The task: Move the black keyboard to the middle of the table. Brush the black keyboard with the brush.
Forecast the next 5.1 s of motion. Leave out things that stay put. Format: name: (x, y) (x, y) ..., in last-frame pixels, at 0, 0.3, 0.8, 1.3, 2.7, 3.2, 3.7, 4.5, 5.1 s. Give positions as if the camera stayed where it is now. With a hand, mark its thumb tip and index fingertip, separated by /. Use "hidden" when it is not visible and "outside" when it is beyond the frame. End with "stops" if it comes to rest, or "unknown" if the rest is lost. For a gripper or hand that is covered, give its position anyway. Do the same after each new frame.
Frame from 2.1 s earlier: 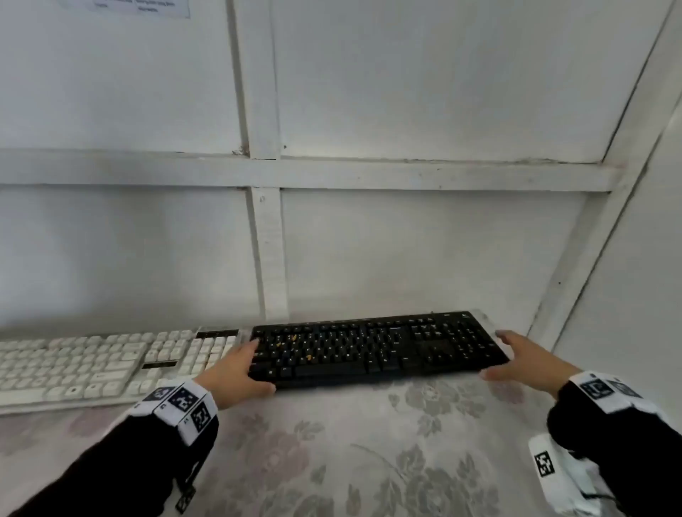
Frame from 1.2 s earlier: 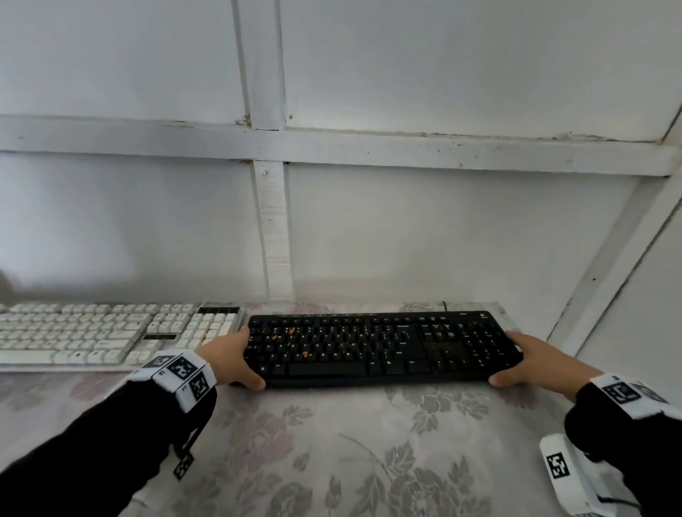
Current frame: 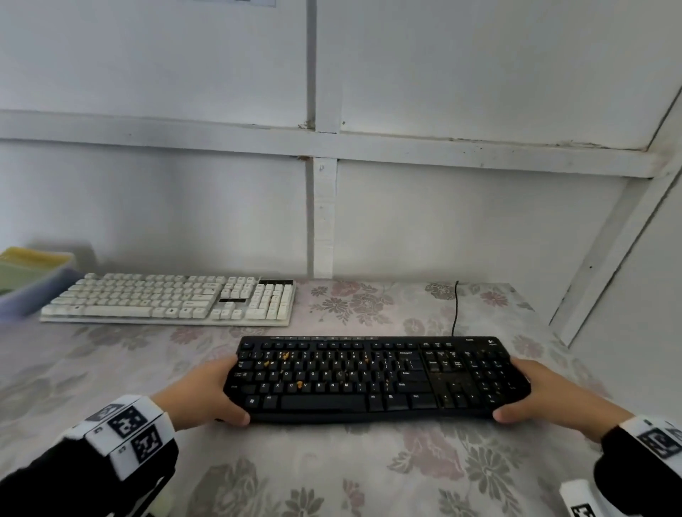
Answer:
black keyboard: (375, 377) (340, 380) (303, 383) (292, 380) (307, 383) stops
translucent plastic tub: (30, 290) (30, 290) (30, 290) (30, 290) (35, 299) (21, 312) outside outside outside
green hand brush with yellow bristles: (23, 269) (23, 269) (23, 269) (23, 269) (23, 269) (23, 269) (23, 269) outside (33, 279)
left hand: (246, 432)/(259, 372) (190, 440)/(197, 370) (127, 443)/(147, 369) (123, 432)/(140, 372) outside outside outside outside outside
right hand: (497, 420)/(487, 375) (452, 423)/(447, 379) (398, 438)/(402, 391) (389, 425)/(395, 387) outside/(20, 298) outside outside outside outside

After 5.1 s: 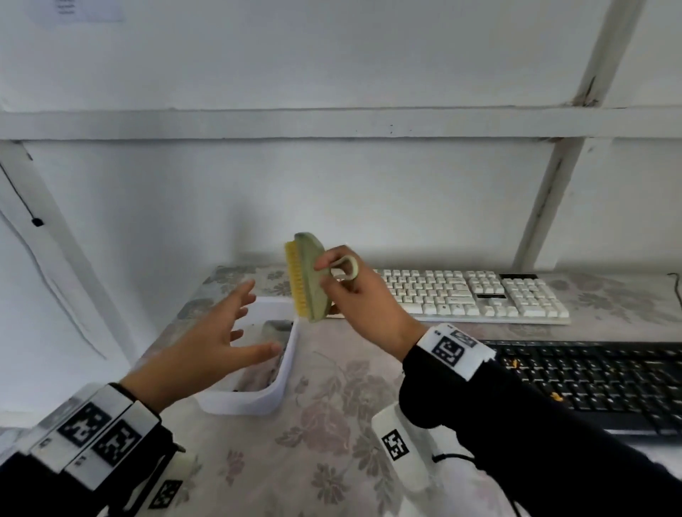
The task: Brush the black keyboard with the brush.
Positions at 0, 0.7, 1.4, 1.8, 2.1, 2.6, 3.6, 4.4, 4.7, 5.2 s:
black keyboard: (602, 382) (602, 382) (575, 384) (561, 377) (550, 372) stops
green hand brush with yellow bristles: (310, 276) outside outside outside outside outside outside outside outside outside
left hand: (281, 353)/(258, 274) (553, 445)/(450, 352) (552, 463)/(472, 362) unknown
right hand: (325, 278)/(318, 271) outside outside outside outside outside outside outside outside outside

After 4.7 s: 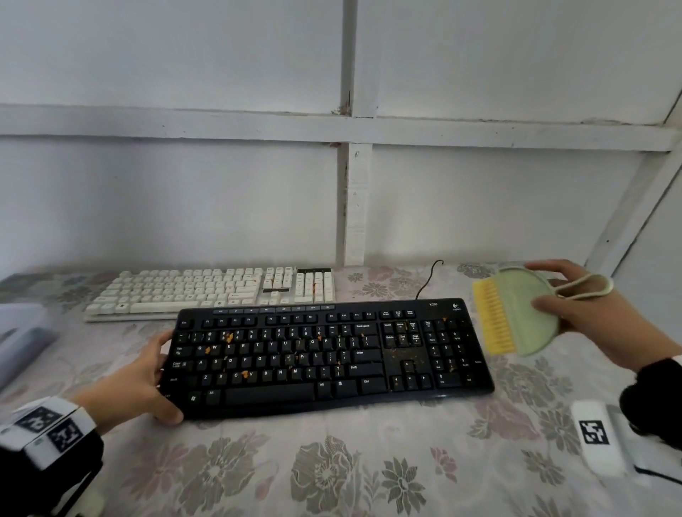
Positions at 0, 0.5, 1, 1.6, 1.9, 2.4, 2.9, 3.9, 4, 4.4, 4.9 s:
green hand brush with yellow bristles: (519, 310) (515, 355) (505, 321) (493, 304) (490, 340) (480, 307) (501, 333) (471, 322) (473, 345) (476, 306) (494, 350)
right hand: (533, 302)/(520, 272) (527, 343)/(513, 320) (515, 308)/(498, 280) (503, 288)/(485, 261) (494, 321)/(477, 297) (488, 288)/(473, 263) (506, 311)/(489, 286) (475, 302)/(460, 280) (475, 325)/(461, 304) (483, 284)/(469, 261) (494, 319)/(477, 303)

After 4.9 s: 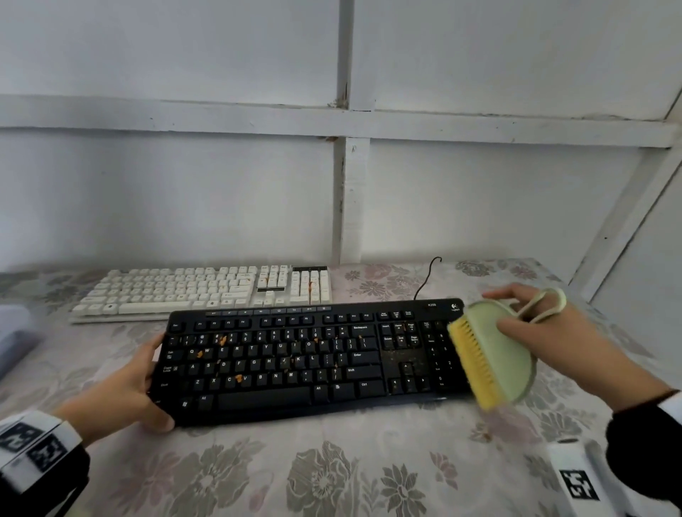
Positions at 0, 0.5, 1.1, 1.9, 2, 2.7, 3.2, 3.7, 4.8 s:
green hand brush with yellow bristles: (496, 353) (495, 369) (465, 363) (468, 322) (458, 307) (442, 318) (451, 319) (459, 368) (437, 360)
right hand: (496, 320)/(479, 304) (489, 334)/(475, 321) (466, 336)/(452, 319) (476, 295)/(462, 274) (467, 285)/(453, 264) (446, 291)/(432, 271) (458, 291)/(445, 268) (455, 338)/(437, 320) (435, 331)/(420, 315)

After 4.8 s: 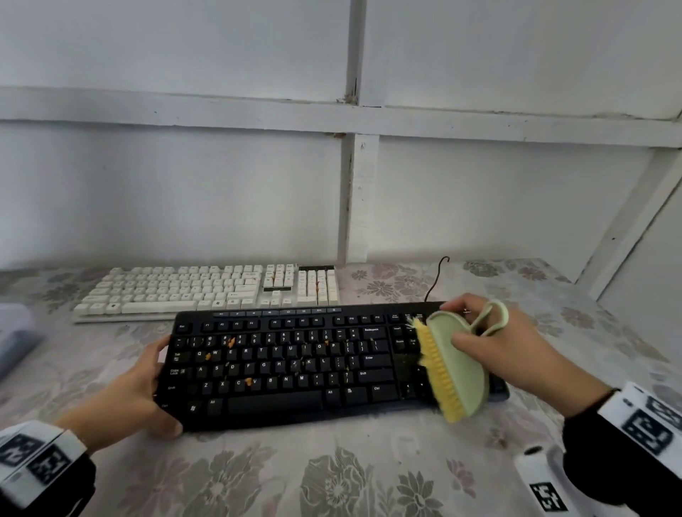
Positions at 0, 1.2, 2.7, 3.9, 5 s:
green hand brush with yellow bristles: (454, 365) (443, 339) (441, 387) (429, 389) (414, 339)
right hand: (452, 334)/(436, 318) (445, 314)/(432, 292) (438, 362)/(423, 344) (429, 363)/(415, 346) (417, 314)/(405, 291)

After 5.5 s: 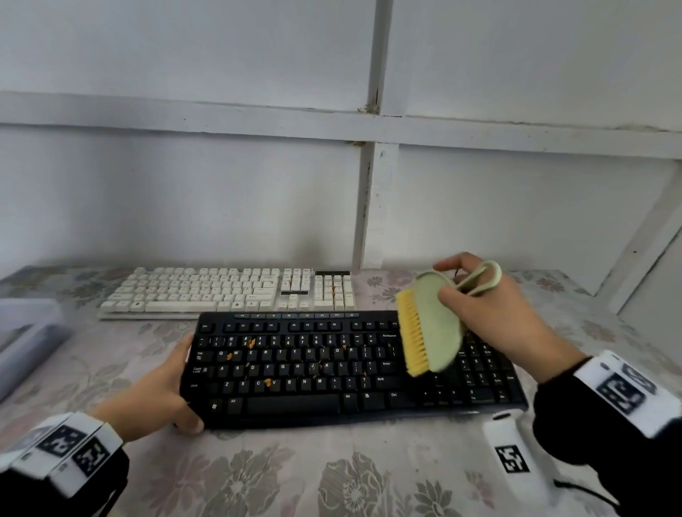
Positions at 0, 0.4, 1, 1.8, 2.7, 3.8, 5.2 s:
green hand brush with yellow bristles: (432, 322) (416, 383) (419, 338) (426, 392) (422, 407) (401, 371) (387, 376)
right hand: (438, 289)/(429, 272) (424, 358)/(410, 336) (429, 322)/(419, 294) (433, 365)/(411, 342) (425, 368)/(399, 344) (413, 346)/(391, 322) (402, 354)/(378, 324)

